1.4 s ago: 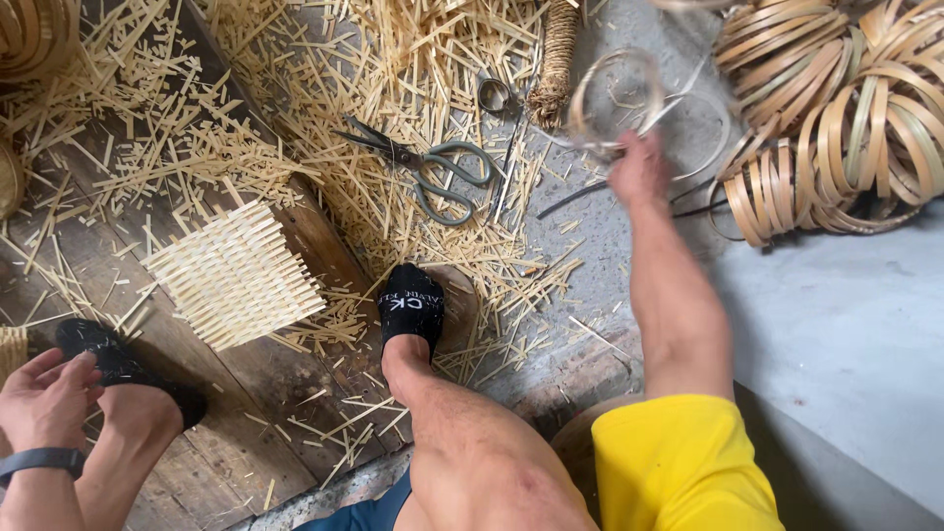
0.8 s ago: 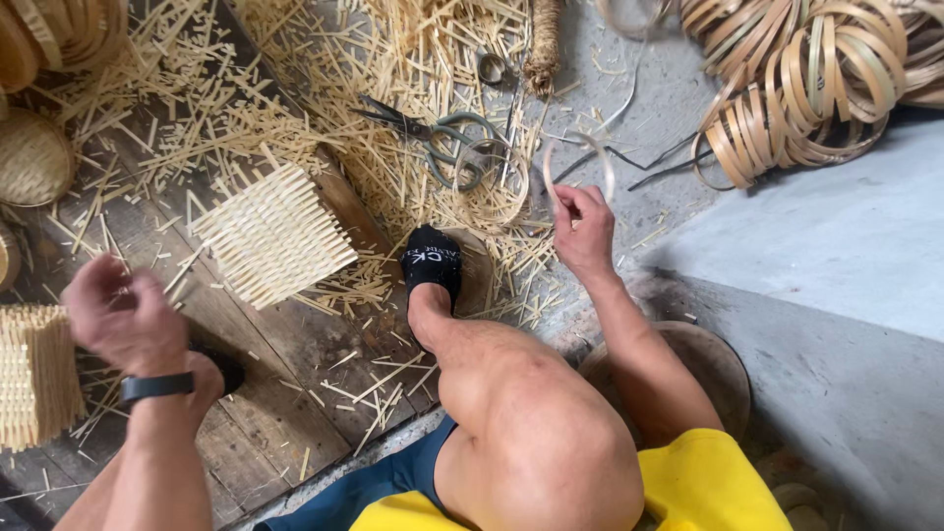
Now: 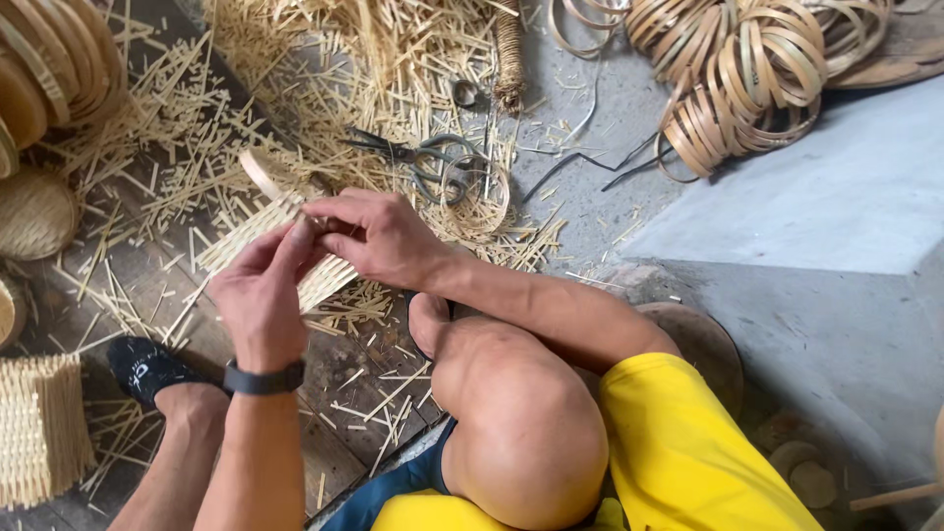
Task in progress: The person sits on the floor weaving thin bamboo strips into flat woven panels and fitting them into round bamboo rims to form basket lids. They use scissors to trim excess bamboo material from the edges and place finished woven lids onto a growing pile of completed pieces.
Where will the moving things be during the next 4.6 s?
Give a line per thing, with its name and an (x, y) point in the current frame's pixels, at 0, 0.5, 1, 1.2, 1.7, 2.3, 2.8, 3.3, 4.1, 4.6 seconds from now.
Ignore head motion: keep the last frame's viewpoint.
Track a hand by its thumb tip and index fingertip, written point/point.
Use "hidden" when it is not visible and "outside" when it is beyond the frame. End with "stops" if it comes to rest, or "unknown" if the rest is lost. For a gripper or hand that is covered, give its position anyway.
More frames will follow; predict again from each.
thin bamboo rim ring: (280, 192) (314, 308) (287, 304) (154, 288) (257, 233) (270, 235) (290, 229) stops
left hand: (294, 234)/(289, 221) (181, 234)/(238, 249) (114, 237)/(189, 280) (57, 241)/(120, 259) (178, 194)/(178, 221) (199, 195)/(211, 219) (249, 247)/(242, 245) (256, 255)/(241, 248) (258, 256)/(249, 253) (251, 245)/(252, 246)
right hand: (322, 244)/(305, 209) (245, 259)/(277, 242) (168, 274)/(163, 251) (184, 191)/(184, 180) (242, 155)/(281, 182) (253, 163)/(285, 190) (310, 197)/(312, 187) (317, 201)/(315, 192) (317, 198)/(318, 195) (314, 192)/(316, 188)

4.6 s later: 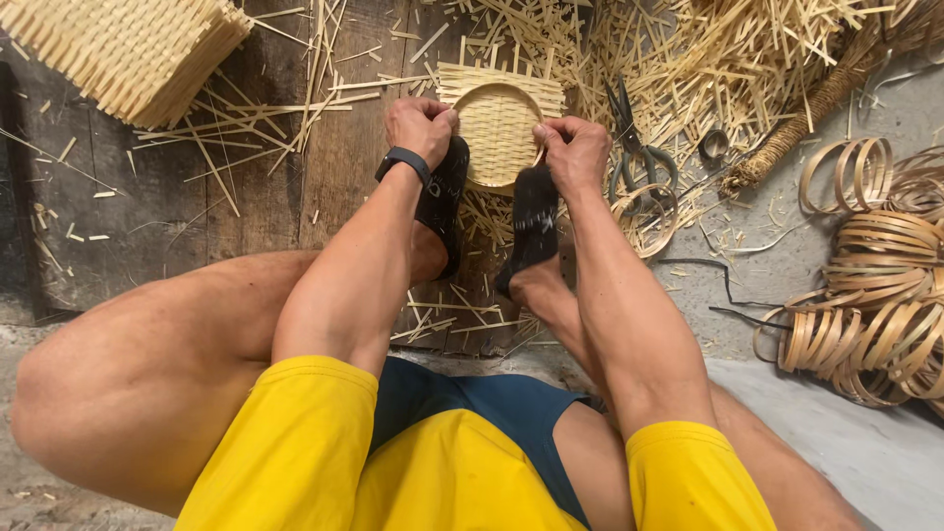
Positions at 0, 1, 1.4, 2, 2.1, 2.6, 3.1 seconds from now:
thin bamboo rim ring: (497, 136) (500, 141) (496, 137) (524, 109) (519, 118) (503, 156) (522, 140)
coiled bamboo rim ring: (643, 221) (643, 221) (643, 221) (643, 221) (643, 221) (657, 238) (730, 283)
woven bamboo panel: (497, 130) (504, 131) (500, 126) (535, 113) (531, 125) (530, 160) (549, 138)
left hand: (451, 115)/(447, 115) (500, 87)/(500, 87) (501, 84)/(497, 88) (516, 123)/(519, 102) (512, 155)/(524, 143) (513, 193)/(522, 127) (519, 180)/(555, 127)
right hand: (539, 130)/(543, 128) (471, 177)/(469, 204) (530, 104)/(534, 121) (736, 151)/(755, 152) (715, 200)/(733, 195) (624, 263)/(623, 261) (612, 208)/(645, 179)

